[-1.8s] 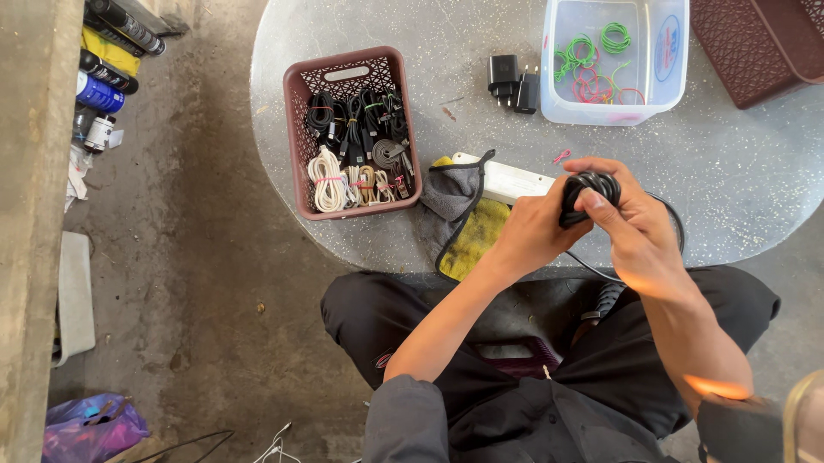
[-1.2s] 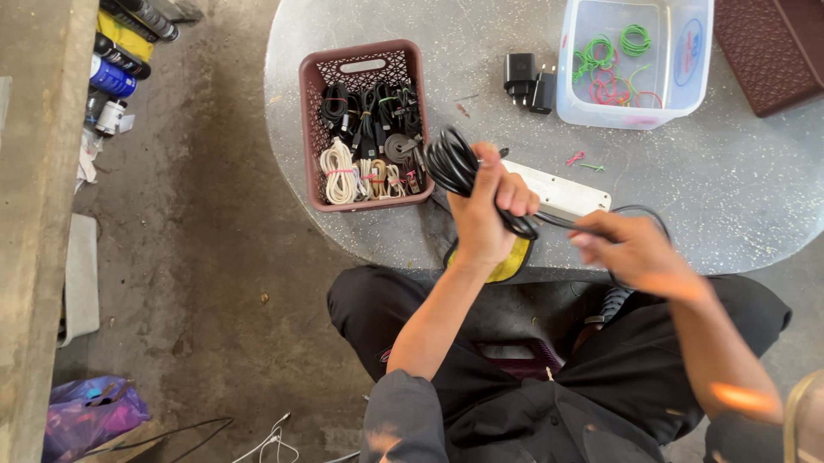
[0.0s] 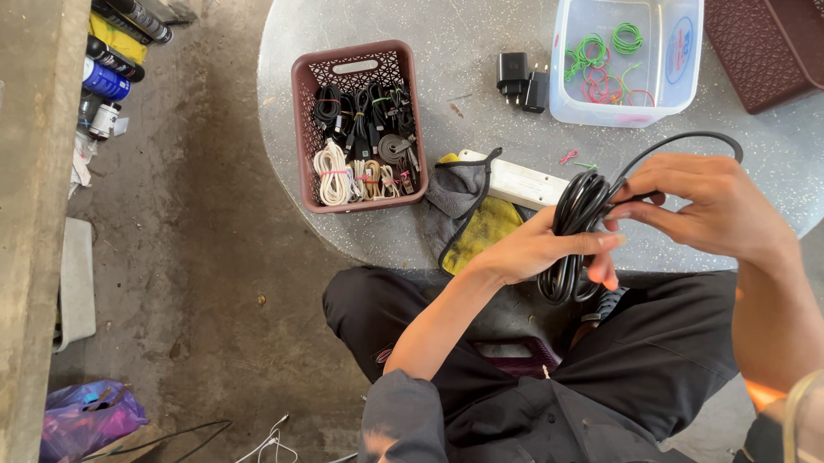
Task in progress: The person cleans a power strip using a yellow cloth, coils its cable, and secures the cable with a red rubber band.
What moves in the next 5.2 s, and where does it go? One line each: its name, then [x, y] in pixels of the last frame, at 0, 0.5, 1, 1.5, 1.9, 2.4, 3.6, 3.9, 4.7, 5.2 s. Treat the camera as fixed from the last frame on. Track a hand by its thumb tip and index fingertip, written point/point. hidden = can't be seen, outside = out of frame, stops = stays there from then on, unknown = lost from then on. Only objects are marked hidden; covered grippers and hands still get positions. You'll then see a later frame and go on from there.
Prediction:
white power strip with black cable: [547, 194] [540, 189] [543, 187] [546, 189] [547, 188] [544, 189] [533, 190] [533, 188] [528, 190] [538, 187]
left hand: [605, 241]/[612, 243] [578, 214]/[568, 206] [601, 238]/[572, 204] [609, 249]/[603, 201] [572, 217]/[568, 180] [581, 200]/[566, 179] [549, 213]/[562, 214] [570, 220]/[572, 212] [552, 181]/[534, 214] [590, 225]/[576, 215]
right hand: [623, 217]/[621, 197] [651, 209]/[637, 203] [589, 225]/[585, 200] [602, 251]/[599, 226] [570, 205]/[570, 186] [565, 191]/[578, 195] [533, 259]/[549, 196] [542, 268]/[549, 201] [542, 280]/[567, 234] [557, 198]/[553, 165]

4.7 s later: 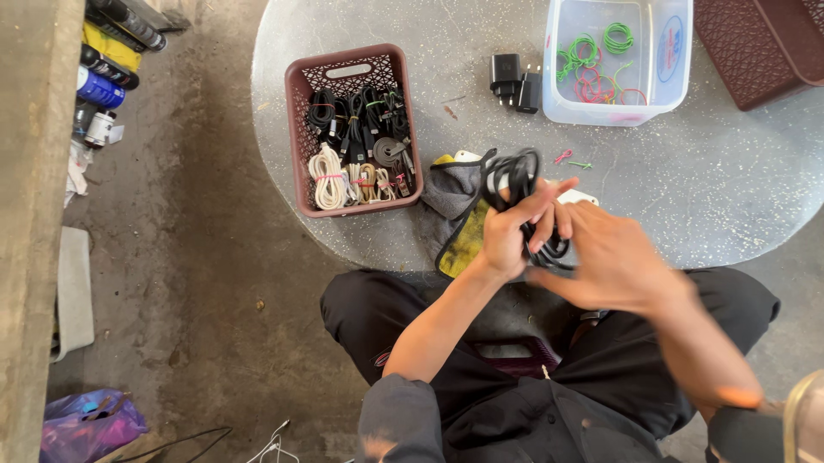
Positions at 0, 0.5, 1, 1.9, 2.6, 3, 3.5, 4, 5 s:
white power strip with black cable: [525, 193] [535, 190] [535, 189] [533, 197] [536, 186] [538, 178] [531, 188] [535, 173] [558, 208]
left hand: [548, 184]/[531, 217] [587, 227]/[574, 216] [572, 225]/[562, 211] [505, 177]/[510, 191] [504, 169]/[511, 200] [569, 178]/[562, 216] [575, 196]/[568, 220] [583, 224]/[582, 214] [552, 190]/[538, 190]
right hand: [541, 282]/[565, 235] [553, 201]/[549, 168] [533, 203]/[539, 177] [555, 244]/[550, 191] [622, 211]/[613, 203] [581, 240]/[585, 223] [583, 221]/[583, 203] [593, 202]/[590, 188] [582, 169]/[587, 157]

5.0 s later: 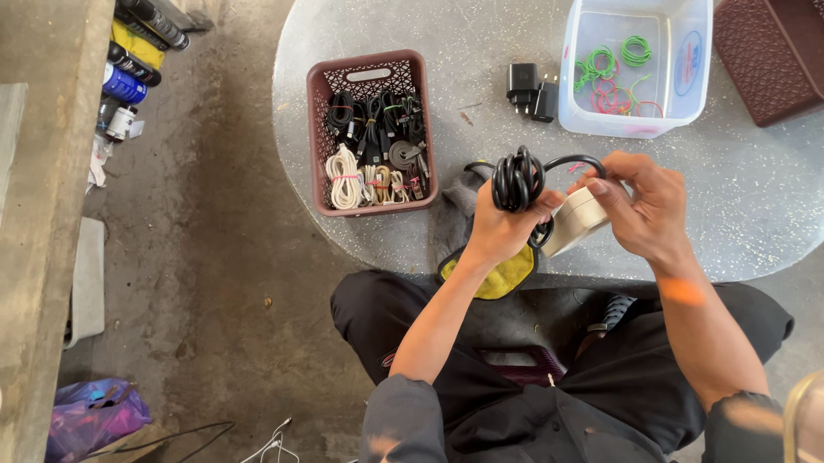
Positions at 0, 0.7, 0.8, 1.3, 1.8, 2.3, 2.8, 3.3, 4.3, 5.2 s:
white power strip with black cable: [566, 219] [571, 243] [571, 245] [573, 226] [575, 216] [583, 214] [579, 220] [566, 197] [554, 182] [531, 181]
left hand: [562, 200]/[548, 200] [520, 163]/[527, 176] [523, 163]/[527, 177] [557, 176]/[550, 183] [584, 196]/[557, 178] [605, 229]/[578, 184] [596, 217]/[578, 185] [571, 189]/[563, 171] [526, 158]/[520, 156] [547, 181]/[530, 166]
right hand: [592, 181]/[598, 170] [548, 187]/[552, 181] [552, 185]/[551, 186] [586, 163]/[584, 166] [615, 139]/[607, 155] [627, 133]/[615, 148] [621, 131]/[606, 146] [542, 243]/[548, 172] [540, 231]/[579, 160] [656, 56]/[663, 45]

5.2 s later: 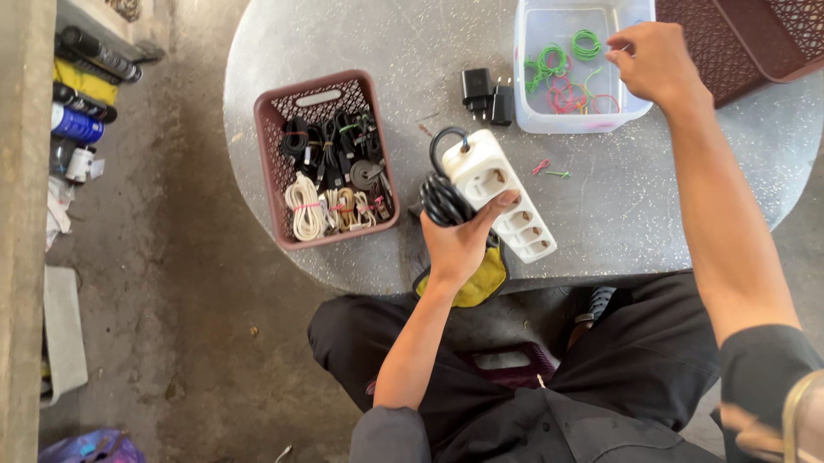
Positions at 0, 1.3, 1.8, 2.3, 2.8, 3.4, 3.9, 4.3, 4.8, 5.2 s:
white power strip with black cable: [497, 197] [506, 204] [530, 219] [531, 220] [526, 222] [532, 226] [532, 226] [536, 236] stops
red rubber band: [564, 96] [563, 88] [589, 66] [588, 66] [600, 72] [594, 83] [590, 92] [583, 119] [573, 163] [588, 151]
left hand: [511, 196]/[494, 181] [523, 203]/[503, 175] [544, 212]/[518, 165] [545, 210]/[506, 142] [532, 205]/[506, 142] [539, 213]/[522, 152] [541, 216]/[535, 183] [539, 223]/[536, 186] [523, 224]/[520, 181] [523, 217]/[520, 184]
right hand: [609, 50]/[614, 39] [569, 74]/[576, 67] [615, 41]/[613, 35] [603, 32]/[602, 21] [599, 41]/[591, 33] [629, 72]/[614, 59] [596, 79]/[604, 70] [565, 163]/[561, 167] [599, 137]/[591, 146] [556, 203]/[537, 171]

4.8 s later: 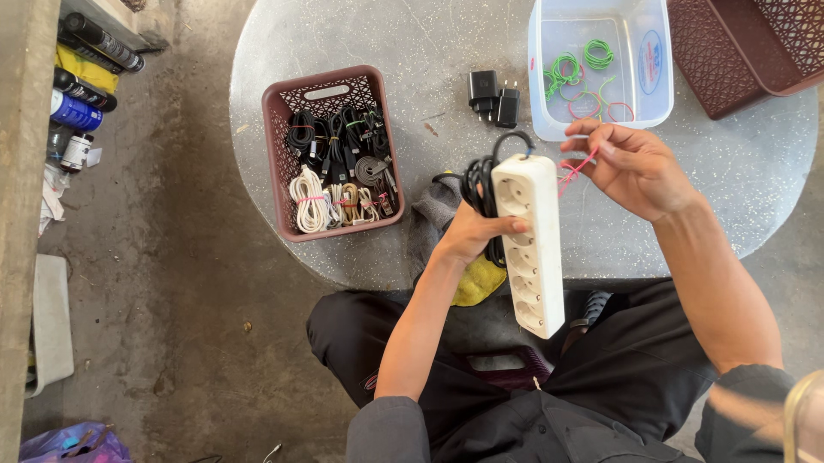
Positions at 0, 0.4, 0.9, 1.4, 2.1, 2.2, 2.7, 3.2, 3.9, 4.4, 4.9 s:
white power strip with black cable: [528, 242] [530, 240] [524, 235] [547, 240] [542, 241] [543, 241] [558, 223] [562, 240] [565, 245] [555, 239] [557, 232]
red rubber band: [577, 170] [591, 159] [608, 148] [602, 181] [595, 224] [595, 233] [637, 208] [577, 225] [580, 246] [571, 210] [586, 204]
left hand: [524, 227]/[523, 186] [524, 221]/[523, 188] [521, 215]/[518, 186] [553, 234]/[553, 197] [554, 244]/[547, 204] [557, 247]/[547, 202] [572, 235]/[552, 191] [562, 241]/[559, 200] [586, 247]/[551, 212] [557, 200]/[509, 165] [557, 219]/[553, 181]
right hand: [603, 145]/[595, 154] [558, 209]/[540, 176] [610, 154]/[598, 139] [575, 139]/[557, 118] [604, 225]/[593, 232] [594, 236]/[584, 237] [629, 256]/[595, 158] [574, 274]/[559, 182] [618, 255]/[578, 162] [590, 249]/[626, 231] [695, 190]/[688, 181]

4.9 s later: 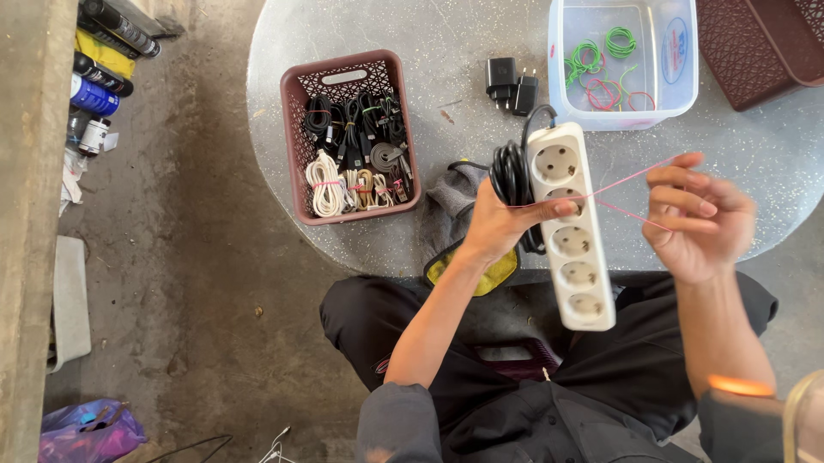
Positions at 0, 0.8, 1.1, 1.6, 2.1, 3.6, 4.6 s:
white power strip with black cable: [568, 225] [575, 227] [596, 242] [600, 236] [590, 229] [564, 182] [552, 181]
red rubber band: [599, 197] [674, 226] [643, 239] [652, 248] [622, 234] [531, 195] [538, 162]
left hand: [569, 212]/[565, 173] [592, 246]/[576, 193] [591, 259]/[591, 206] [587, 251]/[597, 205] [585, 247]/[600, 192] [572, 197]/[528, 155] [518, 153]/[507, 169]
right hand: [713, 184]/[706, 175] [680, 259]/[638, 172] [612, 296]/[623, 189] [599, 302]/[640, 198] [587, 285]/[606, 195] [621, 160]/[594, 103] [568, 156]/[583, 159]

